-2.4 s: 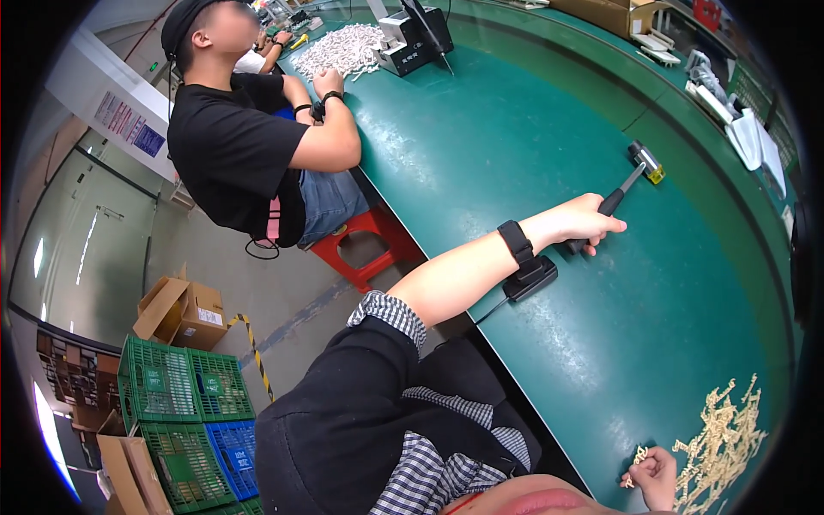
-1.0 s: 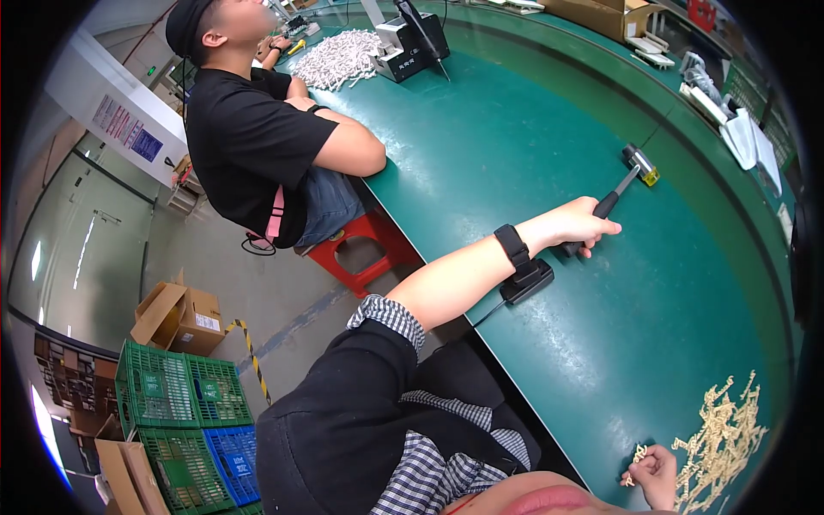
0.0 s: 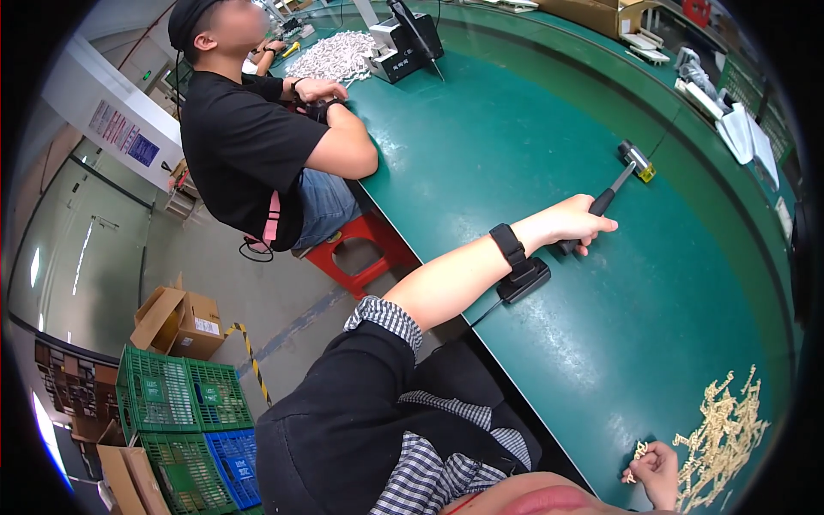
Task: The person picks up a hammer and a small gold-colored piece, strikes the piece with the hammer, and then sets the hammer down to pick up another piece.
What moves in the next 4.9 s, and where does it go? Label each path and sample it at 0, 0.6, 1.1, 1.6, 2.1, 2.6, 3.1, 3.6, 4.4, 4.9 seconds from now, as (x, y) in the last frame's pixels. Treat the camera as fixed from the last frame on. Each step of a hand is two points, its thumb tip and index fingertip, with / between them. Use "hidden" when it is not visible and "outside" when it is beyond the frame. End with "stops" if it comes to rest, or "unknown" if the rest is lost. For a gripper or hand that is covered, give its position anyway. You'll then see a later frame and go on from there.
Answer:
mallet with yellow and black head: (606, 197) (614, 182) (475, 192) (546, 139) (560, 138) (502, 201) (570, 136) (552, 130) (567, 147) (584, 157)
left hand: (613, 224)/(595, 226) (618, 213)/(606, 212) (541, 134)/(552, 152) (587, 158)/(585, 180) (586, 152)/(585, 173) (588, 157)/(587, 180) (604, 164)/(590, 184) (585, 154)/(576, 176) (613, 185)/(592, 207) (610, 182)/(594, 199)

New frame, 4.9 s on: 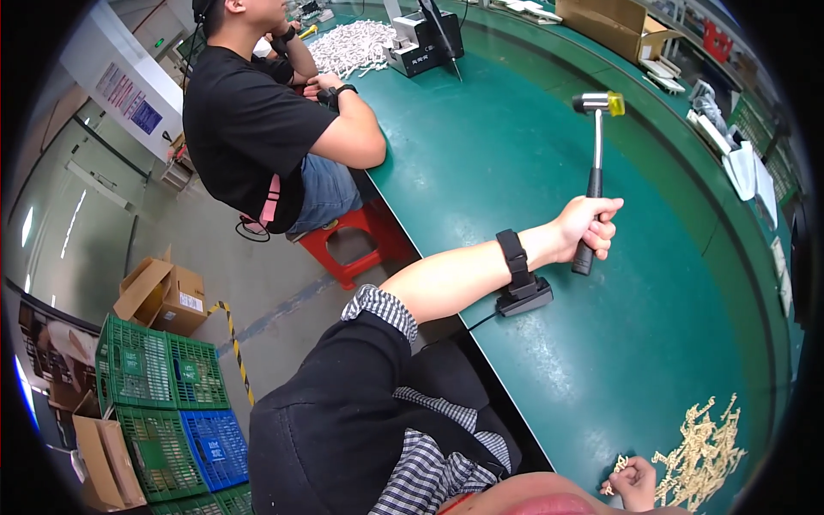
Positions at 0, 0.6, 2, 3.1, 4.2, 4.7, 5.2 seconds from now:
mallet with yellow and black head: (596, 174) (598, 196) (590, 197) (587, 196) hidden (588, 197) (589, 196)

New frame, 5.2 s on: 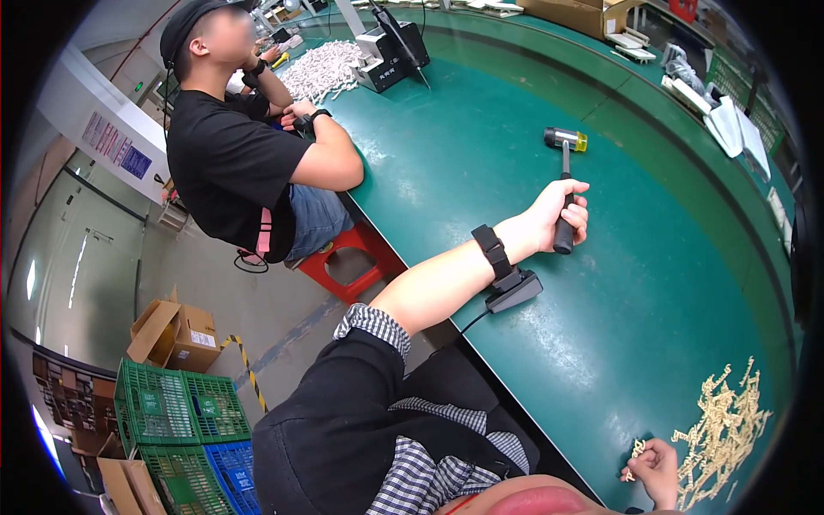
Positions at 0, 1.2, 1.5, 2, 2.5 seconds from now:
mallet with yellow and black head: (566, 184) (568, 187) (568, 187) (574, 156) (489, 201)

